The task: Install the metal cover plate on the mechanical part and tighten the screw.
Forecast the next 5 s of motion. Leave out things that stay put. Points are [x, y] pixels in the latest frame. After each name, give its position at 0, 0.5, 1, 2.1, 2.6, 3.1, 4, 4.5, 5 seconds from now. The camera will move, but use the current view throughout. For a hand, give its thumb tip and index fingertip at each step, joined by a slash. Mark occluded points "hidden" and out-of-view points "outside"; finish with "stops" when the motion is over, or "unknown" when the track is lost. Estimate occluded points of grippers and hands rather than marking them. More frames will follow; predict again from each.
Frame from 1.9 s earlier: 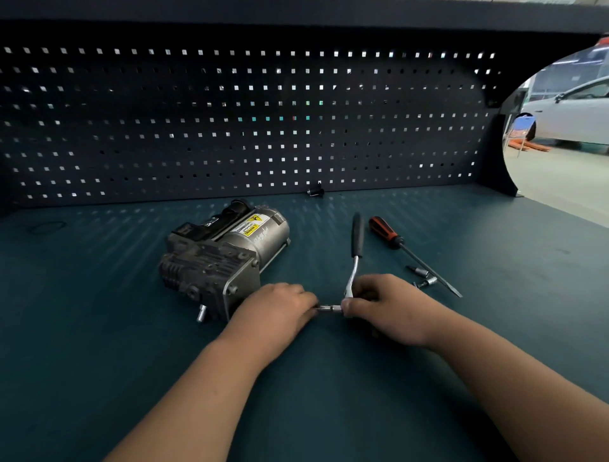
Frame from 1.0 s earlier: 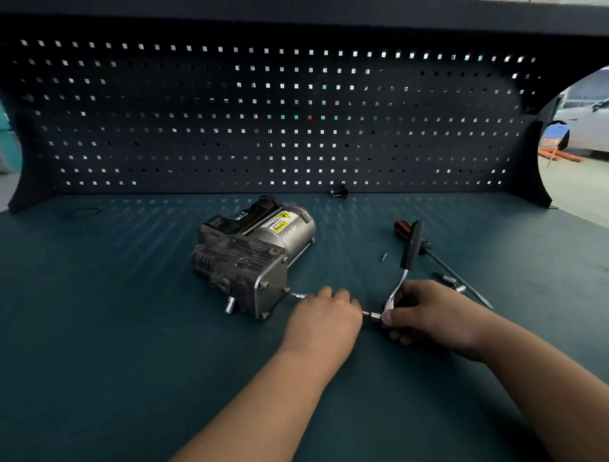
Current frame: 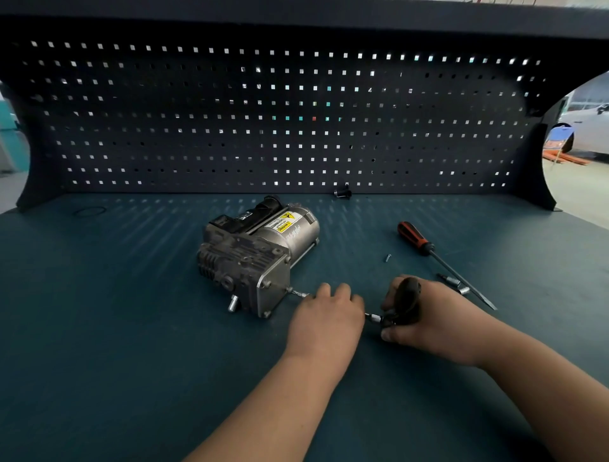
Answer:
ratchet wrench with black handle and extension bar: [397, 311] [401, 289] [377, 343] [391, 278] [418, 282] [412, 259] [426, 285] [412, 265] [415, 261]
air compressor unit with metal cover plate: [260, 251] [260, 251] [260, 251] [258, 242] [268, 240] [264, 247] stops
left hand: [342, 302]/[350, 293] [339, 306]/[348, 298] [353, 312]/[360, 309] [300, 295]/[297, 253] [329, 293]/[327, 256] [395, 282]/[388, 278] [392, 282]/[391, 280] stops
right hand: [378, 334]/[387, 311] [377, 325]/[382, 326] [372, 346]/[378, 325] [376, 284]/[376, 284] [404, 290]/[388, 267] [401, 277]/[406, 279] [416, 297]/[416, 285] [407, 260]/[413, 271] [405, 275]/[407, 290]

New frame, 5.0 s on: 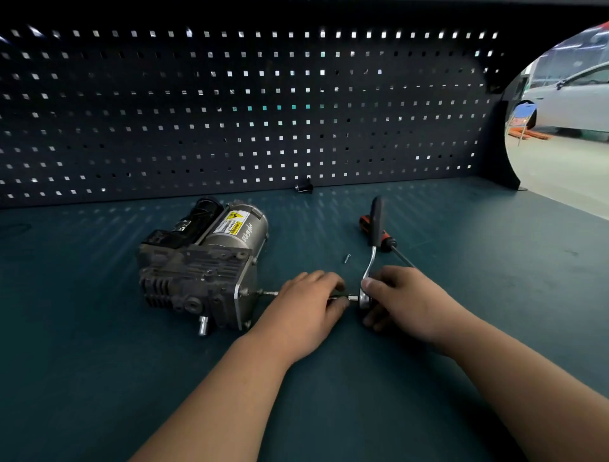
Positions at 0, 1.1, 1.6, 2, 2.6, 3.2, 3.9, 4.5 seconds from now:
ratchet wrench with black handle and extension bar: [370, 264] [372, 266] [371, 304] [372, 271] [363, 293] [362, 335] [360, 263] [358, 265]
left hand: [348, 295]/[344, 287] [337, 297]/[343, 295] [340, 293]/[342, 293] [346, 297]/[338, 288] [335, 291]/[332, 290] [338, 298]/[328, 302] [232, 255]/[240, 240] [240, 304]/[242, 244]
right hand: [360, 281]/[362, 298] [361, 295]/[364, 294] [361, 315]/[361, 301] [353, 287]/[358, 296] [349, 306]/[351, 297] [347, 325]/[346, 306] [330, 303]/[337, 295] [326, 282]/[333, 277]

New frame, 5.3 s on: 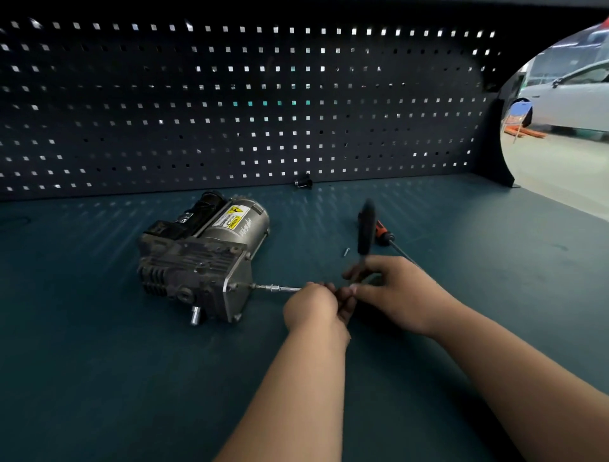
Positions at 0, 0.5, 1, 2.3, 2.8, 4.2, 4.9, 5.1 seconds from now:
ratchet wrench with black handle and extension bar: [363, 262] [359, 262] [356, 269] [353, 269] [358, 291] [348, 266] stops
left hand: [312, 289]/[324, 283] [312, 300]/[322, 286] [309, 290]/[320, 284] [310, 292]/[319, 282] [315, 289]/[319, 289] [303, 288]/[316, 287] [298, 287]/[314, 291] [300, 291]/[311, 285]
right hand: [347, 288]/[345, 285] [347, 269]/[357, 284] [344, 266]/[353, 286] [344, 266]/[352, 284] [345, 306]/[348, 293] [334, 272]/[344, 280] stops

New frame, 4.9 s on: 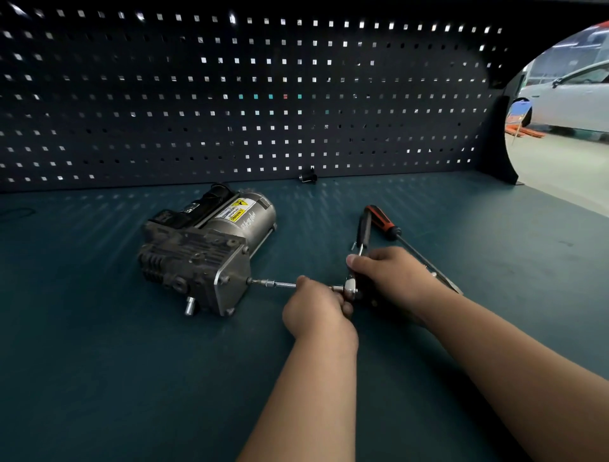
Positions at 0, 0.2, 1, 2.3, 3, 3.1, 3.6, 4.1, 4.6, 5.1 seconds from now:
ratchet wrench with black handle and extension bar: [357, 261] [358, 260] [352, 275] [352, 273] [337, 287] [334, 295] [347, 278] [368, 260] [351, 270] [337, 296]
left hand: [307, 280]/[324, 283] [309, 284]/[321, 277] [291, 302]/[307, 296] [291, 308]/[309, 300] [295, 310]/[303, 297] [298, 308]/[306, 301] [199, 267]/[186, 235] [234, 295]/[199, 243] [227, 288]/[198, 242] [227, 306]/[198, 240]
right hand: [342, 256]/[351, 276] [343, 260]/[351, 277] [338, 286]/[346, 287] [337, 276]/[344, 281] [324, 293]/[329, 297] [320, 302]/[325, 302] [328, 274]/[339, 301] [355, 259]/[354, 278] [339, 267]/[335, 282] [318, 309]/[320, 301]

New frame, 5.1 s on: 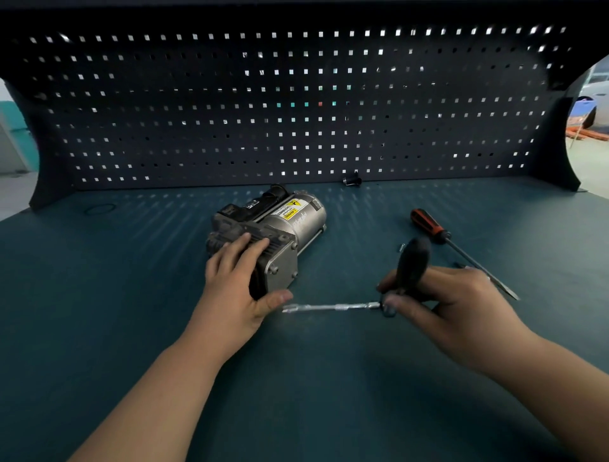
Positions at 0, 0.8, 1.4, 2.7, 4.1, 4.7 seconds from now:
ratchet wrench with black handle and extension bar: [400, 289] [413, 273] [413, 278] [452, 265] [450, 262] [442, 263]
air compressor unit with metal cover plate: [266, 235] [266, 236] [266, 237] [281, 232] stops
left hand: [296, 292]/[265, 234] [295, 276]/[265, 236] [293, 274]/[264, 236] [344, 284]/[331, 243] [347, 270]/[338, 266] [347, 275]/[341, 263]
right hand: [382, 299]/[381, 293] [397, 279]/[394, 277] [398, 283]/[393, 278] [423, 277]/[419, 255] [425, 280]/[422, 277] [426, 262]/[416, 288]

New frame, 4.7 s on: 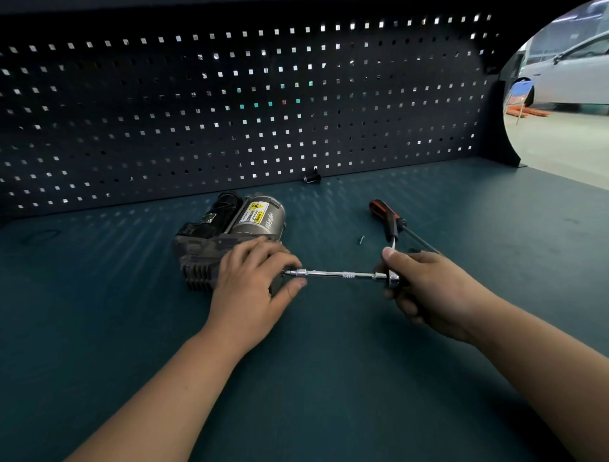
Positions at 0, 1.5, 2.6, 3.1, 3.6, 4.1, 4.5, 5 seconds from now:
ratchet wrench with black handle and extension bar: [393, 252] [399, 257] [385, 266] [389, 247] [397, 264] [400, 290] [377, 256] [386, 251]
left hand: [302, 277]/[297, 265] [302, 272]/[295, 266] [302, 275]/[291, 266] [302, 277]/[292, 262] [300, 273]/[287, 268] [297, 269]/[286, 270] [297, 275]/[287, 270] [303, 287]/[284, 250]
right hand: [378, 253]/[372, 280] [377, 276]/[373, 269] [370, 252]/[374, 285] [373, 239]/[373, 263] [373, 277]/[370, 269] [372, 284]/[361, 269] [366, 245]/[368, 280] [362, 260]/[361, 269]

